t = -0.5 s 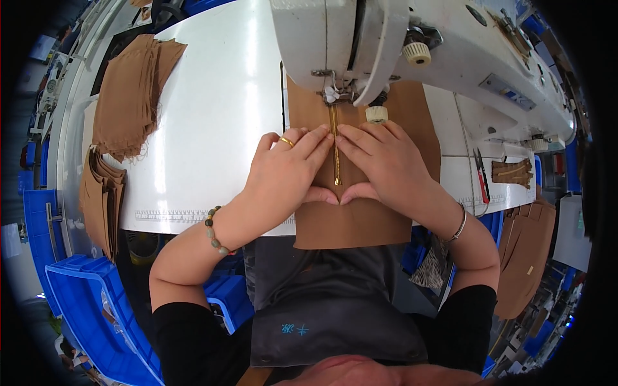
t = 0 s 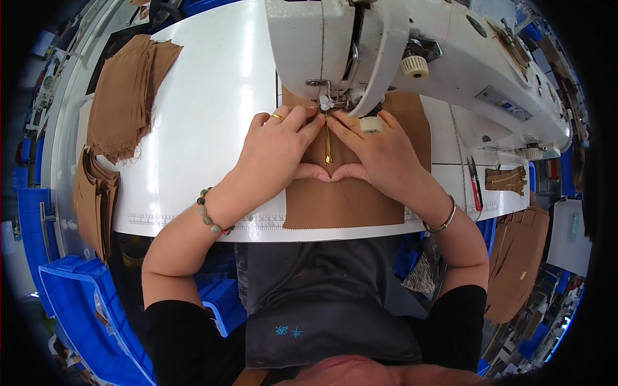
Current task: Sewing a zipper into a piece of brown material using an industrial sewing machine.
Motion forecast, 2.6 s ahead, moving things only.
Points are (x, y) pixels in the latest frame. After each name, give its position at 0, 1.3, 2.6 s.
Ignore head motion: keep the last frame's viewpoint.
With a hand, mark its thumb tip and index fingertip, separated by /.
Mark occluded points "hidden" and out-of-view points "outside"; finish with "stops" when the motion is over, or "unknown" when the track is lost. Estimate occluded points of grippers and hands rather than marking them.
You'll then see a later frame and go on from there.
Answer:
brown fabric panel with gold zipper: (348, 147) (345, 115) (342, 106)
left hand: (322, 176)/(316, 118) (323, 159)/(319, 121) (325, 165)/(319, 124)
right hand: (338, 177)/(333, 120) (335, 160)/(333, 120) (333, 163)/(333, 126)

